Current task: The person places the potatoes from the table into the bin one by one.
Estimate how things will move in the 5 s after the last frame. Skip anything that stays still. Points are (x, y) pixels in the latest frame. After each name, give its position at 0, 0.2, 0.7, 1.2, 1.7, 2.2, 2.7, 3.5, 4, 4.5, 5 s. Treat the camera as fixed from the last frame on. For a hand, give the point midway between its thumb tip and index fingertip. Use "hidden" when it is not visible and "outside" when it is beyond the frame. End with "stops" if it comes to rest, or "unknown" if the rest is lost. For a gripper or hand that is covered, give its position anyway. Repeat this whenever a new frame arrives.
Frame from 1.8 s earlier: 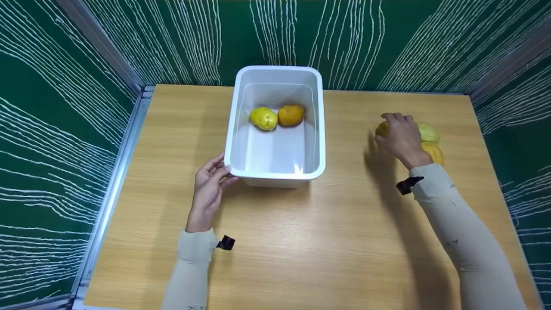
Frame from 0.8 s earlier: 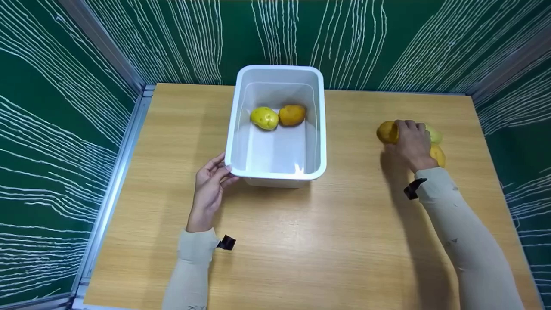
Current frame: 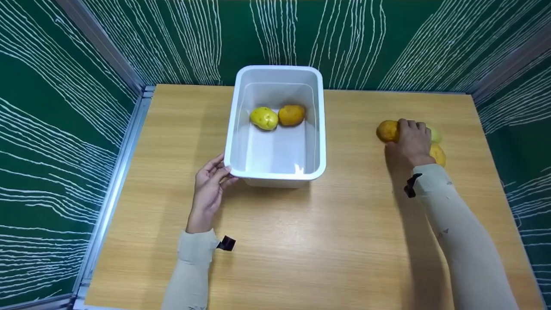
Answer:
dark orange potato: (390, 131) (391, 130) (392, 130) (390, 124) (384, 117) (374, 111) (366, 105) (356, 93) (345, 88) (331, 88) (311, 90)
right hand: (406, 130) (406, 130) (407, 131) (403, 124) (399, 118) (389, 111) (380, 105) (370, 93) (358, 88) (344, 87) (324, 91)

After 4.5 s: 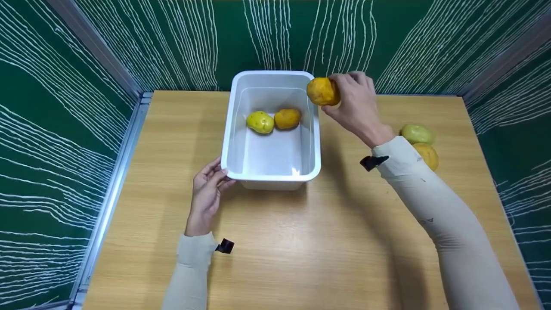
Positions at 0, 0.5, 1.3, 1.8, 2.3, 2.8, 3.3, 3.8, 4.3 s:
dark orange potato: (324, 91) (305, 94) (281, 100) (275, 103) (268, 107) (263, 115) (258, 124) (256, 131) (254, 134)
right hand: (337, 91) (318, 94) (294, 101) (288, 104) (280, 108) (276, 114) (271, 123) (271, 130) (268, 133)

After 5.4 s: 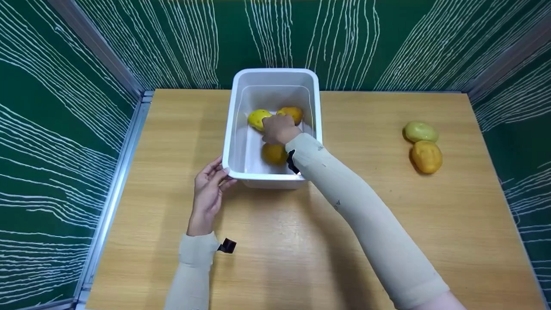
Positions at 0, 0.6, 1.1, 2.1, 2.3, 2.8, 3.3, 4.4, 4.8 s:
right hand: (276, 132) (285, 119) (301, 109) (354, 114) (360, 119) (377, 126) (399, 128) (430, 144) (434, 152)

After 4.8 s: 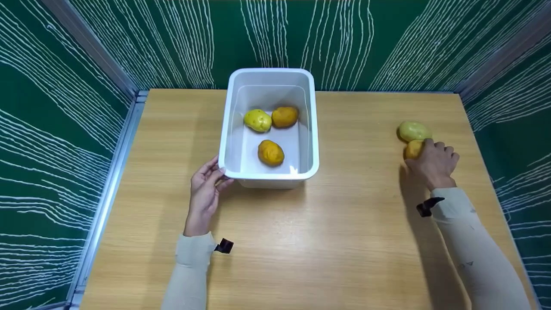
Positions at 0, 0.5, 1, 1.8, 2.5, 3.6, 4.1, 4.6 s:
large golden-tan potato: (418, 152) (418, 152) (419, 152) (413, 142) (402, 130) (381, 115) (368, 108) (356, 103)
right hand: (427, 151) (429, 150) (430, 149) (421, 141) (412, 130) (391, 114) (379, 107) (367, 102)

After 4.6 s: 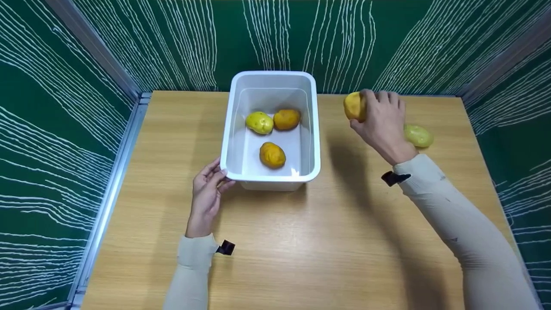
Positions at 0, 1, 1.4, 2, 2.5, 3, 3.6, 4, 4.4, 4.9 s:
large golden-tan potato: (357, 107) (329, 101) (319, 98) (303, 96) (288, 99) (282, 104) (278, 114) (279, 121) (280, 128) (281, 133)
right hand: (369, 105) (340, 98) (330, 95) (313, 94) (299, 98) (293, 104) (288, 114) (288, 120) (289, 127) (288, 130)

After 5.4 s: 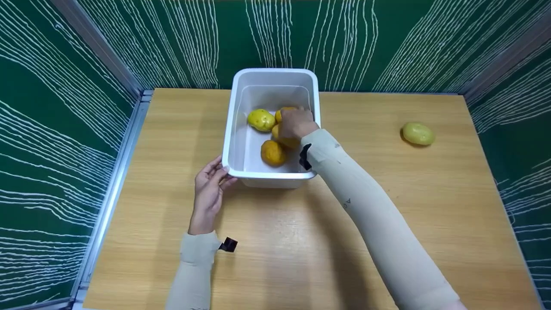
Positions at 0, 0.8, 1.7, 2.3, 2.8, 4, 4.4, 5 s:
right hand: (292, 127) (294, 110) (348, 103) (382, 113) (403, 122) (428, 132) (430, 131) (427, 135)

